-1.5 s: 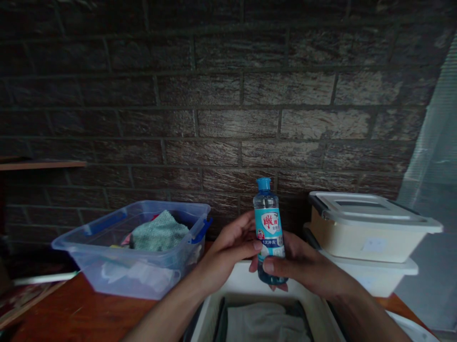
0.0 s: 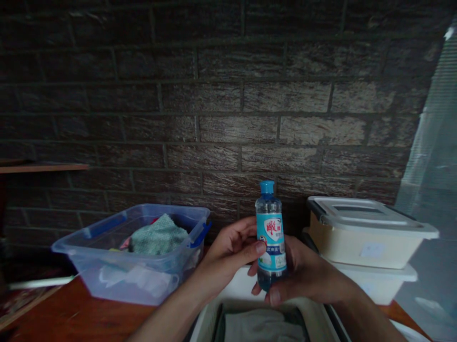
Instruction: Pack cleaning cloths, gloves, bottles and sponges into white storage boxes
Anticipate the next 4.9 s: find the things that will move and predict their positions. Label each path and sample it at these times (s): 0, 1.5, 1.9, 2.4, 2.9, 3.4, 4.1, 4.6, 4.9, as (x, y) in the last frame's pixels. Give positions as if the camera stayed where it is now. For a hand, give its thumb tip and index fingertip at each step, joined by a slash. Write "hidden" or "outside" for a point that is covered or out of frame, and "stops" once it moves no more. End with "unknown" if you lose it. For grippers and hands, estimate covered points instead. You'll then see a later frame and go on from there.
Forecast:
clear dish soap bottle with blue cap and label: (271, 237) (276, 241) (279, 244) (271, 246) (268, 246) (268, 248) (265, 250) (268, 251) (254, 249)
left hand: (269, 244)/(275, 226) (267, 249)/(276, 227) (279, 280)/(280, 232) (271, 246)/(277, 229) (265, 241)/(270, 229) (258, 228)/(266, 224) (255, 226)/(263, 218) (260, 231)/(266, 222) (255, 226)/(256, 215)
right hand: (274, 312)/(253, 254) (288, 288)/(258, 259) (291, 293)/(262, 263) (271, 291)/(257, 261) (274, 300)/(253, 257) (283, 327)/(255, 258) (280, 305)/(254, 263) (282, 300)/(256, 263) (261, 301)/(246, 262)

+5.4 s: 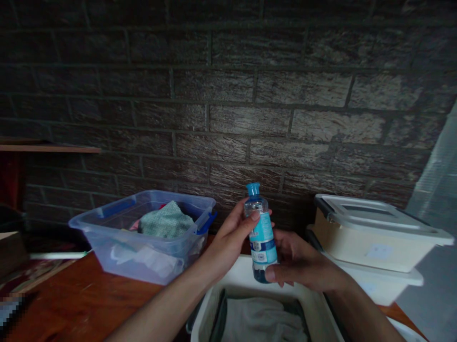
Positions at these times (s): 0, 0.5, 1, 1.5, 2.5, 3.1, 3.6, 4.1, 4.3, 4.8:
right hand: (268, 284)/(254, 249) (271, 287)/(255, 256) (270, 288)/(252, 261) (266, 295)/(253, 259) (267, 296)/(253, 259) (270, 293)/(257, 266) (269, 295)/(261, 268) (268, 289)/(258, 265) (270, 295)/(260, 268) (270, 293)/(260, 267)

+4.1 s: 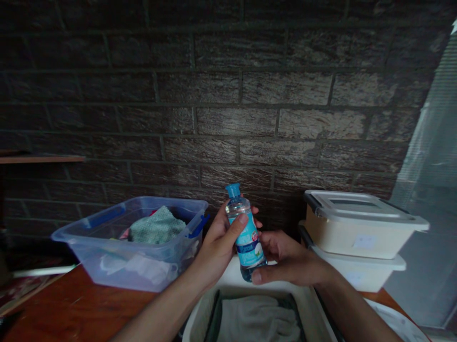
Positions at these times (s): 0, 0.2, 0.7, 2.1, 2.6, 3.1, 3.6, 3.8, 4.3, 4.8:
clear dish soap bottle with blue cap and label: (245, 235) (246, 236) (245, 234) (248, 240) (265, 257) (266, 263) (266, 264) (262, 259) (249, 233) (248, 235)
left hand: (250, 213)/(248, 203) (247, 213)/(245, 198) (247, 211)/(244, 197) (263, 235)/(254, 207) (271, 279)/(286, 246) (270, 281)/(287, 249) (271, 283)/(288, 251) (280, 280)/(285, 245) (259, 228)/(249, 203) (245, 210)/(247, 209)
right hand: (255, 287)/(247, 264) (257, 292)/(249, 267) (257, 291)/(249, 266) (251, 283)/(243, 258) (266, 257)/(261, 249) (265, 258)/(250, 237) (265, 253)/(253, 240) (265, 252)/(260, 243) (257, 279)/(254, 256) (265, 252)/(249, 262)

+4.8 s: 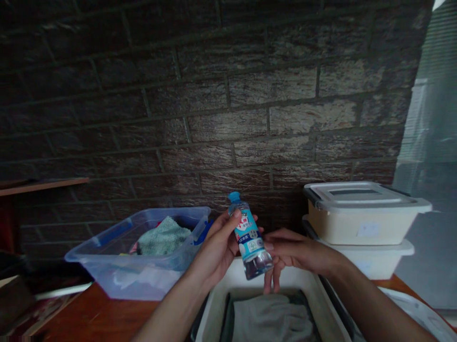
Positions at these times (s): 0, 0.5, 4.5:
clear dish soap bottle with blue cap and label: (248, 237) (244, 237) (270, 298)
left hand: (243, 213)/(246, 211) (238, 210)/(246, 213) (253, 318)/(258, 302)
right hand: (265, 252)/(252, 263) (266, 252)/(257, 259) (290, 304)/(287, 289)

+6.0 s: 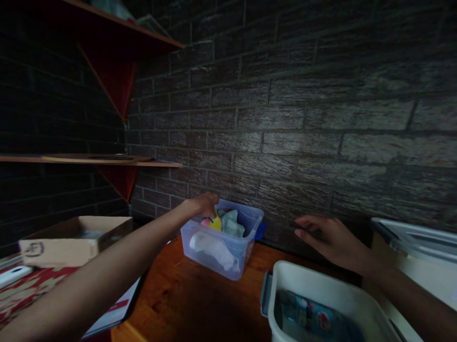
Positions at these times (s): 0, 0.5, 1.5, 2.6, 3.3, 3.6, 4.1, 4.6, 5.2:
yellow sponge with green scouring side: (216, 223) (356, 237) (366, 253) (370, 247) (362, 244) (354, 242) (350, 245) (356, 242) (356, 247)
left hand: (223, 215)/(225, 205) (362, 261)/(348, 216) (357, 263)/(356, 239) (360, 263)/(359, 233) (358, 267)/(347, 229) (345, 242)/(345, 228) (340, 236)/(343, 233) (352, 255)/(351, 228) (352, 264)/(348, 229)
right hand: (300, 232)/(295, 225) (370, 246)/(352, 221) (381, 280)/(369, 238) (375, 270)/(365, 236) (379, 274)/(361, 225) (379, 256)/(363, 230) (375, 247)/(353, 235) (375, 249)/(359, 231) (367, 274)/(355, 231)

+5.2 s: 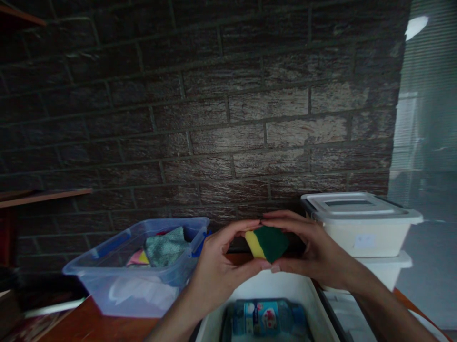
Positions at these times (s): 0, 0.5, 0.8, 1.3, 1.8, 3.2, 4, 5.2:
left hand: (267, 264)/(260, 225) (275, 275)/(267, 231) (260, 255)/(265, 228) (260, 251)/(258, 227) (258, 252)/(258, 226) (262, 257)/(268, 242) (264, 256)/(264, 234) (263, 252)/(265, 239)
right hand: (276, 272)/(264, 226) (277, 270)/(268, 230) (286, 283)/(272, 217) (282, 247)/(277, 225) (283, 249)/(276, 228) (279, 256)/(271, 245) (283, 253)/(276, 235) (282, 249)/(275, 229)

